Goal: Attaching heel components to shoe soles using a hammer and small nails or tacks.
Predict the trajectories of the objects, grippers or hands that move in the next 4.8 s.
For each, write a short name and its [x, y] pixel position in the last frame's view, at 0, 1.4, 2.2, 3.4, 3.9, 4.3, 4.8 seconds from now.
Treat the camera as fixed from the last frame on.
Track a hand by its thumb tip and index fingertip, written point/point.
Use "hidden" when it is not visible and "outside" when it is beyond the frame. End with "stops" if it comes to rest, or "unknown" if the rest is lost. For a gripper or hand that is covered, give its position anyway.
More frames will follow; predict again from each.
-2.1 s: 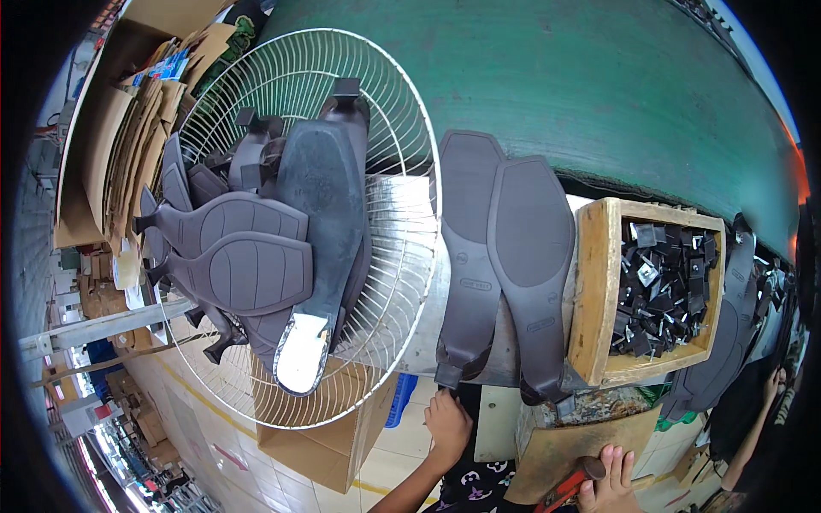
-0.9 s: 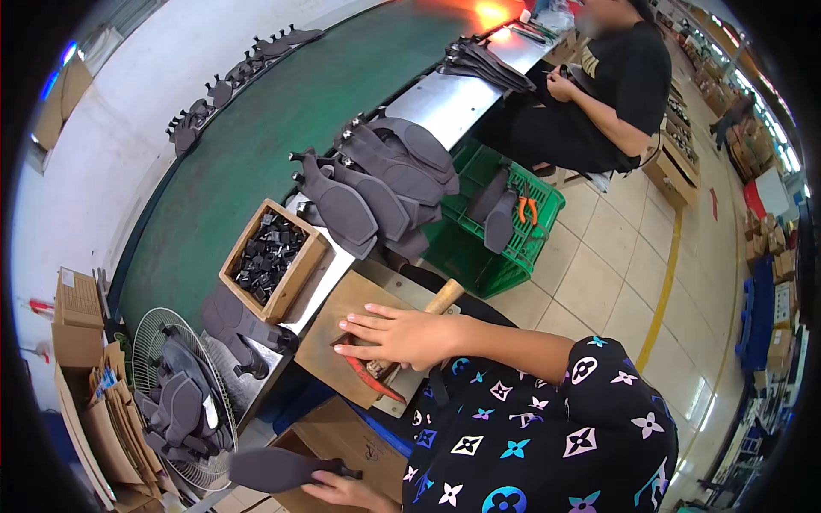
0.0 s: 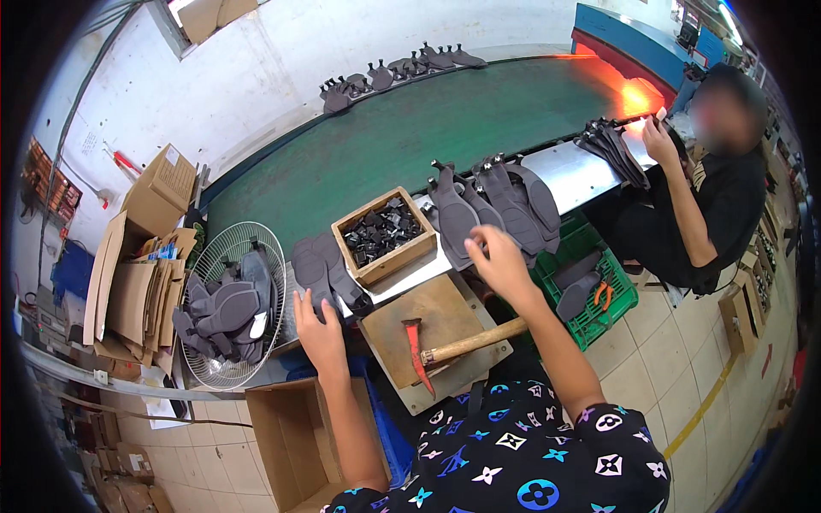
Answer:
red-headed hammer with wooden handle: [443, 353] [443, 353] [443, 353] [547, 348] [602, 339] [596, 307] [565, 308]
dark gray heeled shoe sole: [455, 218] [418, 391] [429, 396] [426, 353] stops
small black heel tip: hidden hidden hidden hidden hidden [421, 275] [490, 347]
left hand: [322, 304]/[307, 292] [359, 356]/[341, 321] [389, 365]/[347, 322] [360, 234]/[362, 227] [358, 226]/[360, 225] [413, 279]/[417, 271] [476, 356]/[485, 339]
right hand: [465, 247]/[476, 228] [503, 405]/[489, 390] [527, 421]/[508, 400] [527, 367]/[531, 368] [560, 351]/[557, 356] [546, 333]/[549, 296] [498, 363]/[499, 337]

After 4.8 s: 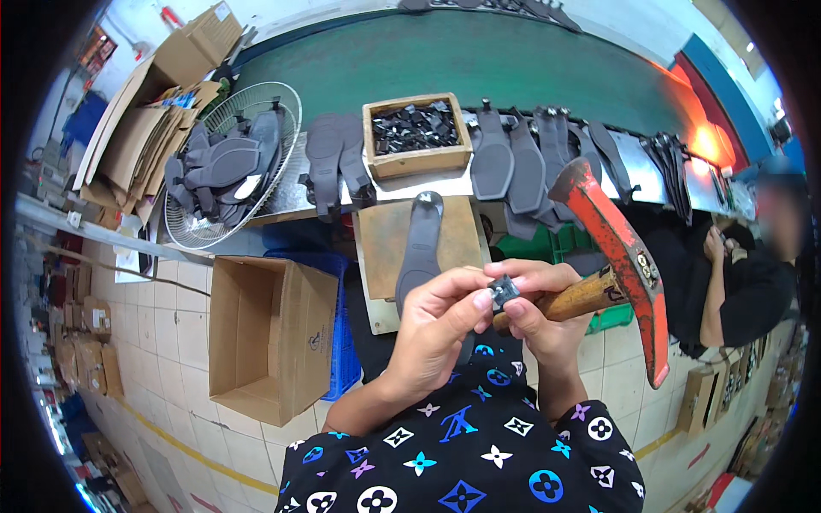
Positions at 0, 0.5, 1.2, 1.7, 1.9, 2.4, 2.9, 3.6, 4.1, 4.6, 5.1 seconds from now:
red-headed hammer with wooden handle: [600, 287] [539, 211] [443, 182] [435, 194] [451, 189] [412, 228] [458, 216] [449, 239] [448, 237] [463, 246] [448, 243]
dark gray heeled shoe sole: [419, 250] [419, 250] [426, 286] [430, 292] [429, 293] [431, 294] [429, 291] [430, 290] [430, 291] [435, 293] [466, 382]
small black heel tip: [502, 292] [477, 222] [428, 216] [425, 219] [426, 220] [426, 222] [425, 223] [424, 227] [422, 224] [442, 262] [474, 323]
left hand: [482, 296]/[498, 281] [425, 216]/[403, 195] [431, 229]/[423, 214] [430, 231]/[420, 215] [431, 231]/[421, 216] [425, 238]/[419, 222] [430, 236]/[428, 217] [428, 241]/[419, 206] [432, 264]/[381, 187] [434, 267]/[422, 212] [473, 350]/[482, 351]
right hand: [503, 315]/[518, 284] [492, 236]/[487, 223] [439, 214]/[432, 202] [438, 215]/[435, 205] [438, 215]/[435, 204] [443, 233]/[427, 217] [463, 258]/[467, 231] [461, 278]/[466, 236] [469, 272]/[466, 238] [479, 278]/[477, 235] [474, 262]/[454, 232]

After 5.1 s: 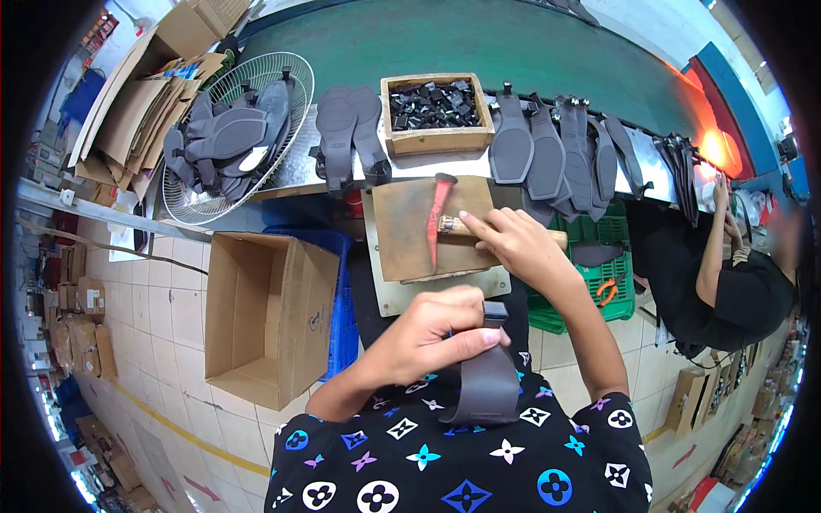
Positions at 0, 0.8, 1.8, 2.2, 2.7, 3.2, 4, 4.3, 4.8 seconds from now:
dark gray heeled shoe sole: [489, 372] [514, 396] [520, 396] [516, 408] [497, 388] [508, 382] [478, 283] [441, 244] [460, 233]
small black heel tip: [494, 310] [531, 335] [528, 341] [522, 360] [499, 326] [511, 323] hidden hidden hidden
left hand: [492, 338]/[499, 340] [528, 357]/[536, 383] [522, 366]/[527, 380] [509, 383]/[523, 378] [492, 352]/[499, 361] [501, 346]/[512, 358] [468, 305]/[480, 277] [436, 246]/[428, 244] [205, 157]/[208, 117]
right hand: [485, 248]/[467, 216] [567, 318]/[496, 347] [565, 325]/[499, 346] [517, 378]/[504, 337] [513, 334]/[475, 320] [519, 329]/[485, 313] [525, 209]/[533, 166] [453, 234]/[439, 222] [479, 221]/[458, 217]

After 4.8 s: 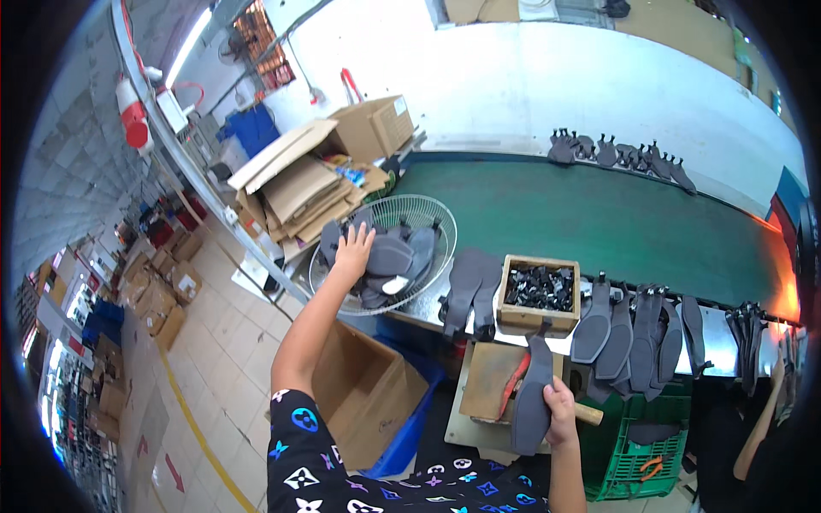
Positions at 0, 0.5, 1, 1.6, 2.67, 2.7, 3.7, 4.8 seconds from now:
bunch of dark gray shoe soles: [380, 254] [362, 242] [356, 224] [354, 208] [427, 254] [434, 254] stops
dark gray heeled shoe sole: hidden hidden hidden [366, 224] [366, 224] [366, 224] [371, 233] [380, 255]
left hand: [359, 258]/[372, 228] [355, 269]/[360, 234] [370, 236]/[346, 232] [368, 235]/[347, 227] [429, 239]/[452, 239] [434, 241]/[456, 239] [382, 215]/[381, 210] [345, 251]/[335, 253]

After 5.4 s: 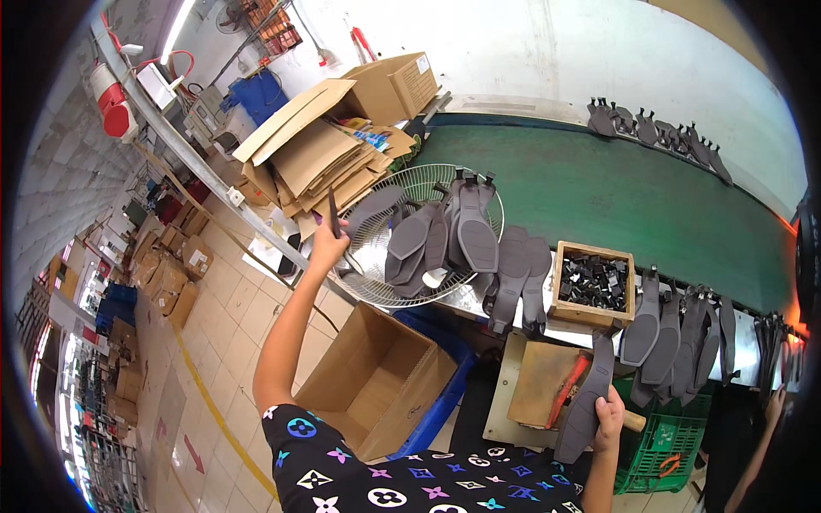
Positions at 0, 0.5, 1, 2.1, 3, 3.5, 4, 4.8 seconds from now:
red-headed hammer with wooden handle: [567, 391] [567, 391] [567, 391] [567, 391] [567, 391] [567, 391] [567, 391] [585, 398]
dark gray heeled shoe sole: [589, 398] [590, 397] [586, 399] [584, 396] [587, 400] [532, 435] [379, 264] [379, 241]
dark gray heeled shoe sole: [335, 221] [349, 157] [436, 150] [475, 192] [474, 238] stops
dark gray heeled shoe sole: [372, 208] [399, 206] [474, 238] [474, 238] hidden hidden hidden hidden
left hand: [348, 239]/[338, 213] [350, 170]/[365, 139] [451, 158]/[446, 150] [444, 181]/[476, 164] [405, 223]/[400, 245] [491, 429]/[560, 394] [391, 280]/[384, 265] [358, 241]/[348, 245]
right hand: [600, 400]/[594, 378] [601, 399]/[594, 384] [598, 403]/[591, 386] [596, 400]/[589, 387] [601, 404]/[594, 383] [540, 440]/[541, 430] [601, 412]/[580, 398] [616, 416]/[621, 402]

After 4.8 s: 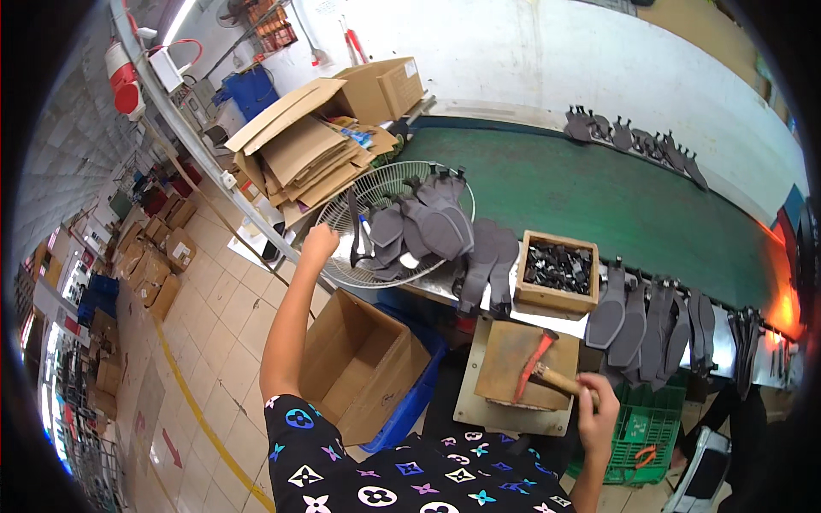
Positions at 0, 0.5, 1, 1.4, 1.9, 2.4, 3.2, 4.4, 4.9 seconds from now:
red-headed hammer with wooden handle: [549, 374] [550, 376] [611, 426] [615, 454] [632, 486] [615, 465] [621, 440] [611, 406] [604, 410]
dark gray heeled shoe sole: [607, 310] [607, 310] [607, 310] [607, 310] [610, 299] [553, 347] [537, 362] stops
left hand: [335, 230]/[326, 234] [339, 232]/[338, 238] [341, 237]/[334, 230] [500, 252]/[501, 244] [591, 326]/[597, 314] [529, 417]/[547, 400] [550, 262]/[544, 260] [548, 414]/[555, 400] [543, 421]/[555, 411]
right hand: [581, 393]/[586, 380] [548, 392]/[568, 389] [579, 424]/[569, 434] [589, 444]/[572, 451] [606, 475]/[592, 484] [593, 458]/[582, 469] [598, 436]/[587, 451] [561, 414]/[565, 405] [560, 418]/[562, 411]

